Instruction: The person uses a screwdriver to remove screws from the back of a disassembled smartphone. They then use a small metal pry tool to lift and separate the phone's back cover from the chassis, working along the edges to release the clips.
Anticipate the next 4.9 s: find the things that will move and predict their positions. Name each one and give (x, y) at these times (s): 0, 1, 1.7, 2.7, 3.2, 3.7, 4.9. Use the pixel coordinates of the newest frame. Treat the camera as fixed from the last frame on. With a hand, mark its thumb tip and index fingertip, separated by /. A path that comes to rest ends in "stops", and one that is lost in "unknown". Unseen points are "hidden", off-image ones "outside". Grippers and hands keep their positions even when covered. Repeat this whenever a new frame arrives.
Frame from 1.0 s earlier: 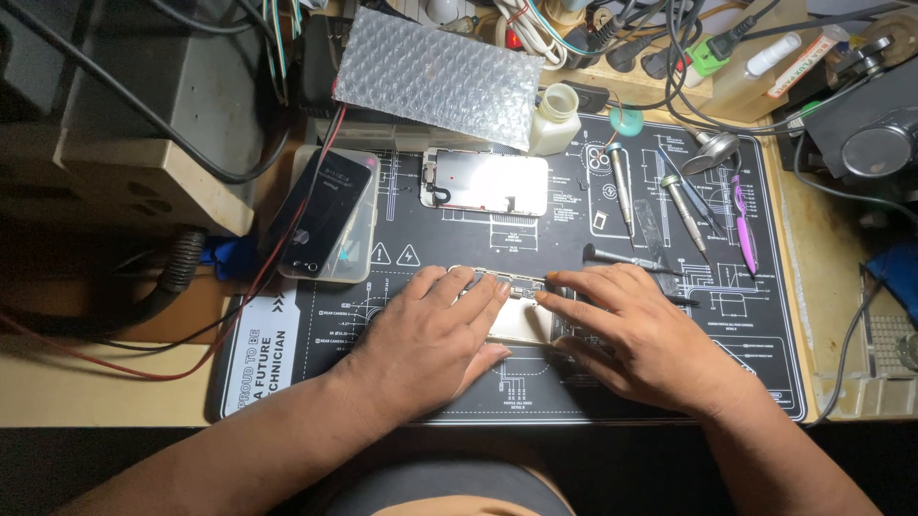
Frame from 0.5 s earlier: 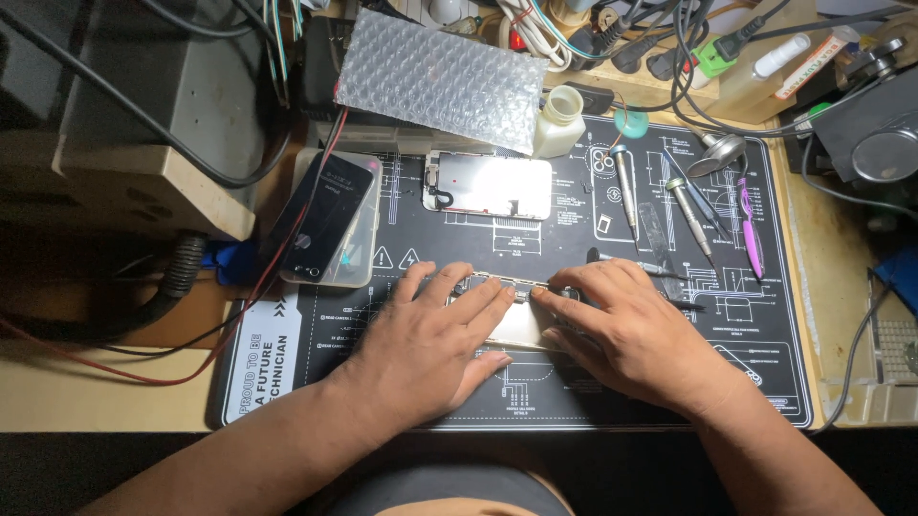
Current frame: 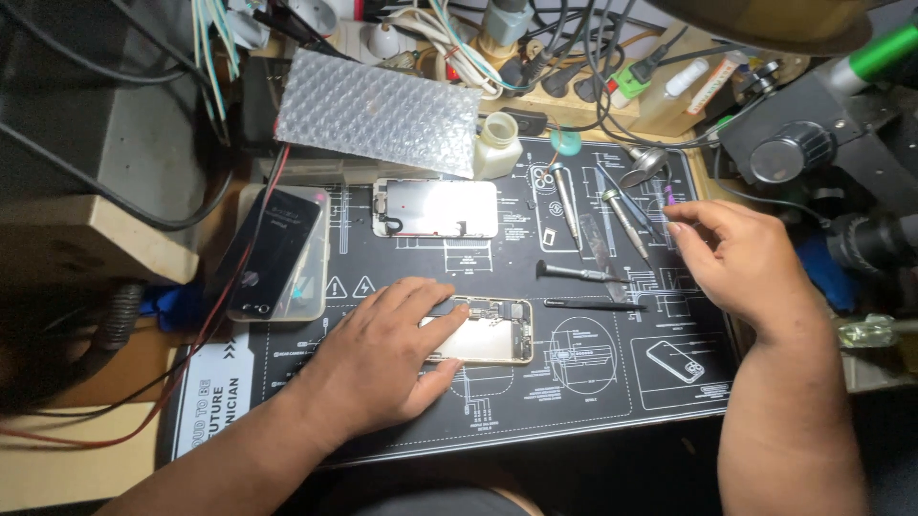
silver screwdriver with green cap: (627, 225) (611, 212) (580, 224) (532, 321) (530, 325) (529, 323) (498, 295)
right hand: (673, 231)/(663, 218) (570, 218)/(572, 210) (543, 233)/(544, 231) (514, 332)/(492, 312) (510, 331)/(491, 317) (508, 328)/(488, 313) (489, 315)/(490, 267)

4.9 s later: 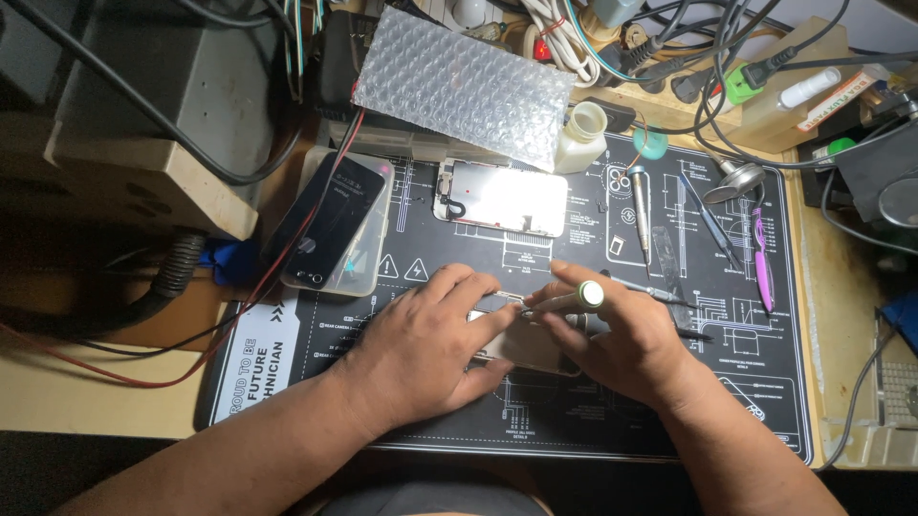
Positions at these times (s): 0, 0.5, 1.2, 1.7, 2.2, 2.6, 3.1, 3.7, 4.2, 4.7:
silver screwdriver with green cap: (562, 301) (554, 305) (556, 305) (552, 304) (585, 308) (567, 384) (566, 366) (565, 382) (558, 375) (559, 372)
right hand: (547, 320)/(561, 271) (562, 315)/(576, 290) (570, 322)/(578, 290) (564, 309)/(577, 287) (597, 319)/(602, 290) (529, 367)/(533, 324) (542, 344)/(522, 317) (542, 348)/(528, 319) (555, 350)/(525, 316) (553, 342)/(528, 318)

